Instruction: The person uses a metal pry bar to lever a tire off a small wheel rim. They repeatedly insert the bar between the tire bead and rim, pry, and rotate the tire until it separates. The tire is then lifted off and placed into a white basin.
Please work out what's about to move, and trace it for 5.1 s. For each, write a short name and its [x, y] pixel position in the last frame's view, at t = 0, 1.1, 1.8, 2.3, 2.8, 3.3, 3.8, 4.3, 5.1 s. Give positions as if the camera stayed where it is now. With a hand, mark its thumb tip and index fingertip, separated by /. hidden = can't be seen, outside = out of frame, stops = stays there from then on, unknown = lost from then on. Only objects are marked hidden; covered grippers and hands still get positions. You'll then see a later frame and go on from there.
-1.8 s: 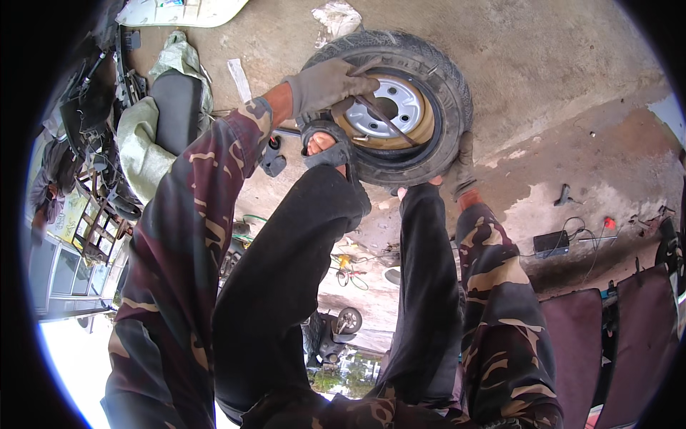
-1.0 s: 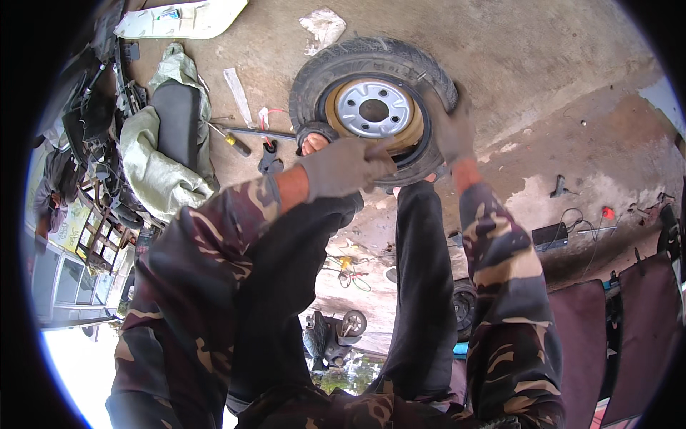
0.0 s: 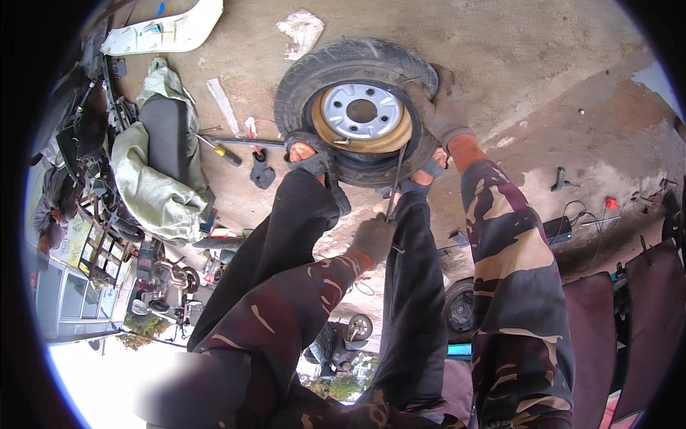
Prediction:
small wheel with black tire: [359, 113] [344, 132] [364, 111] [371, 104] [304, 131] [370, 109] [392, 26] [359, 23] [353, 27]
T-handle metal tire lever: [396, 187] [381, 181] [312, 166] [285, 162] [377, 180] [474, 119] [443, 95] [468, 173] [438, 153]
left hand: [387, 233]/[388, 230] [388, 251]/[387, 247] [329, 212]/[332, 206] [301, 213]/[303, 203] [360, 301]/[361, 270] [317, 159]/[341, 145] [303, 70]/[328, 76] [318, 95]/[353, 91] [295, 104]/[344, 88]
right hand: [404, 88]/[433, 66] [380, 117]/[417, 80] [411, 68]/[441, 55] [429, 50]/[457, 48] [358, 221]/[356, 212] [459, 194]/[453, 152] [495, 181]/[479, 130] [505, 225]/[482, 155] [541, 124]/[486, 152]

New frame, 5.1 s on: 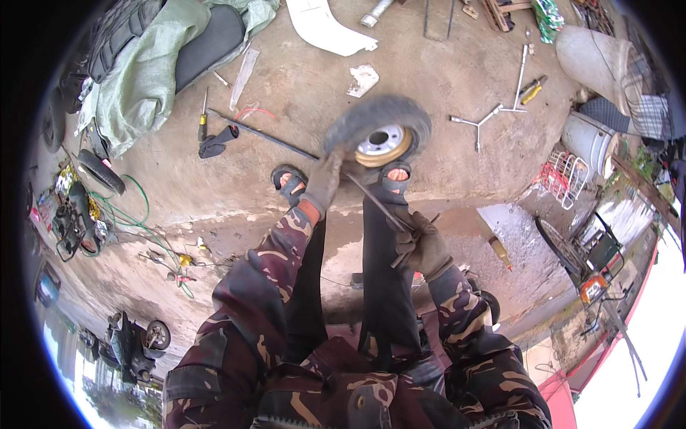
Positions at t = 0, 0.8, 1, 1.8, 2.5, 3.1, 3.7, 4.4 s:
small wheel with black tire: [378, 137] [414, 135] [394, 136] [377, 129] stops
T-handle metal tire lever: [379, 205] [397, 129] [389, 105] [394, 142] [383, 136] [383, 132] [379, 131] [364, 149]
left hand: [336, 146]/[351, 154] [374, 133]/[367, 124] [370, 117]/[358, 104] [347, 98]/[317, 84] [355, 99]/[330, 93] [351, 110]/[338, 99] [349, 107]/[345, 97] [356, 108]/[334, 90]
right hand: [419, 211]/[397, 212] [417, 129]/[395, 131] [415, 110]/[393, 110] [417, 138]/[403, 135] [404, 129]/[400, 140] [417, 115]/[409, 130] [403, 116]/[399, 127] [371, 162]/[364, 167]

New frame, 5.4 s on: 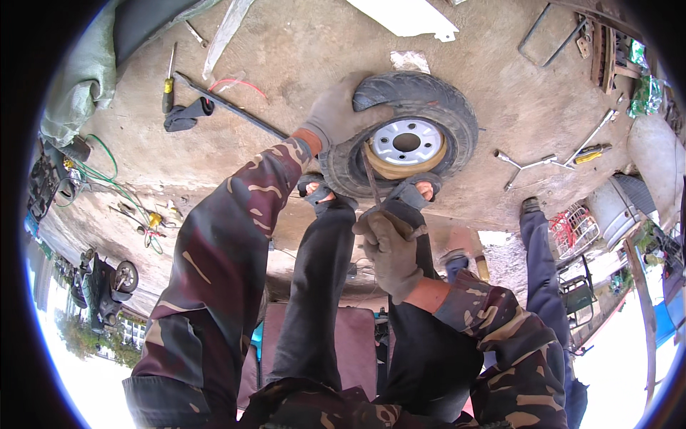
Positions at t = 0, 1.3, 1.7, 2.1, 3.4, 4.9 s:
small wheel with black tire: [401, 139] [394, 142] [383, 149] [382, 161] [378, 173] [410, 199]
T-handle metal tire lever: [373, 184] [323, 172] [331, 173] [340, 182] [343, 194] [309, 157]
left hand: [390, 112]/[368, 75] [384, 111]/[363, 76] [383, 109]/[362, 76] [385, 107]/[362, 74] [384, 105]/[358, 71] [346, 113]/[326, 87]
right hand: [372, 217]/[361, 230] [258, 216]/[263, 201] [288, 217]/[284, 205] [310, 229]/[305, 222] [325, 243]/[326, 240] [349, 211]/[348, 208]

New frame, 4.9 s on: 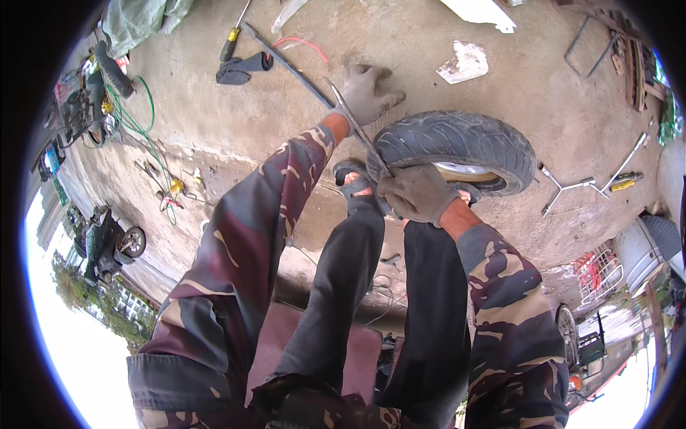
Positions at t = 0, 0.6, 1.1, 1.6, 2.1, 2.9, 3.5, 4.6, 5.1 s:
T-handle metal tire lever: [359, 129] [377, 100] [362, 17] stops
long black pry bar: [303, 82] [303, 82] [309, 96] [246, 163] [440, 422] [499, 378] [481, 334] [462, 373] [449, 357]
left hand: [402, 97]/[386, 72] [351, 81]/[331, 84] [318, 91]/[316, 94] [265, 118]/[278, 115] [456, 275]/[463, 287] [459, 201]/[471, 208] [434, 168]/[443, 175] [430, 230]/[449, 249] [412, 210]/[431, 229]
right hand: [390, 196]/[389, 193] [391, 168]/[383, 165] [371, 85]/[376, 41] [327, 264]/[337, 256] outside/[441, 418] [484, 423]/[494, 396] [494, 388]/[481, 355] outside/[445, 422] outside/[449, 398]

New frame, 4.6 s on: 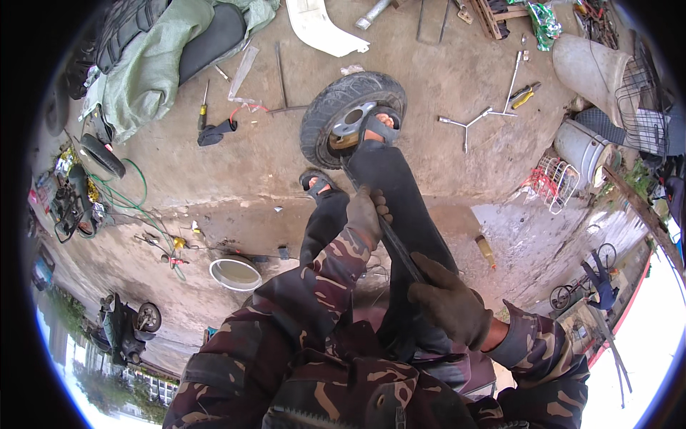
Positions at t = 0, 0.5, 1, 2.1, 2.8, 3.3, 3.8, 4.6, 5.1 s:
small wheel with black tire: [352, 120] [352, 120] [352, 120] [335, 109] [342, 112] stops
long black pry bar: [390, 234] [379, 227] [357, 213] [384, 193] [419, 169] [408, 161] [395, 145] [401, 120] [394, 122]
left hand: [364, 185]/[379, 192] [350, 180]/[365, 185] [338, 167]/[348, 174] [311, 140]/[294, 148] [312, 105]/[288, 83] [310, 118]/[289, 114] [310, 120]/[294, 115] [301, 125]/[303, 118] [303, 129]/[301, 118]
right hand: [417, 301]/[409, 282] [406, 271]/[397, 258] [369, 247]/[363, 243] [457, 254]/[446, 232] [500, 226]/[487, 205] [483, 197]/[478, 180] [440, 157]/[455, 165] [431, 118]/[446, 119] [422, 123]/[439, 127]

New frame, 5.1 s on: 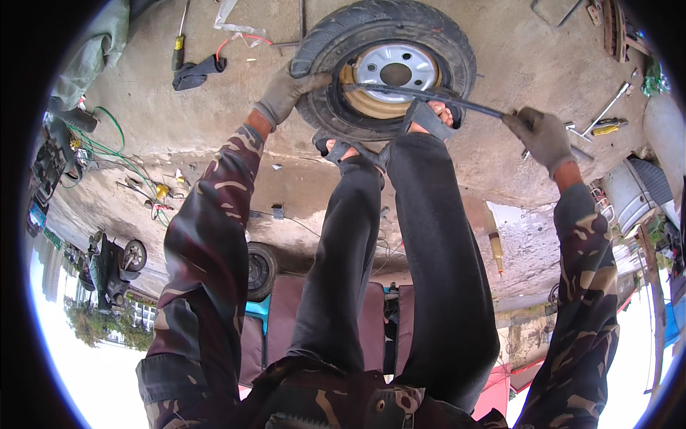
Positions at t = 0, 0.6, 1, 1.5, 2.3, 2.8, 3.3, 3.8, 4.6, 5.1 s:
long black pry bar: [468, 106] [319, 191] [290, 185] [299, 186] [295, 126] [282, 135] [274, 143] [261, 191] [284, 127] [281, 95]
left hand: [325, 79]/[323, 61] [342, 77]/[325, 57] [346, 70]/[328, 48] [343, 77]/[320, 64] [298, 132]/[295, 125] [291, 135]/[285, 133] [285, 143]/[280, 146] [264, 202]/[258, 207] [343, 111]/[329, 127] [352, 96]/[330, 108]
right hand: [504, 121]/[520, 131] [286, 257]/[294, 272] [262, 249]/[261, 252] [267, 240]/[273, 246] [442, 54]/[476, 18] [431, 58]/[463, 22] [428, 74]/[464, 55] [426, 79]/[465, 55] [431, 91]/[469, 55] [431, 91]/[469, 54]

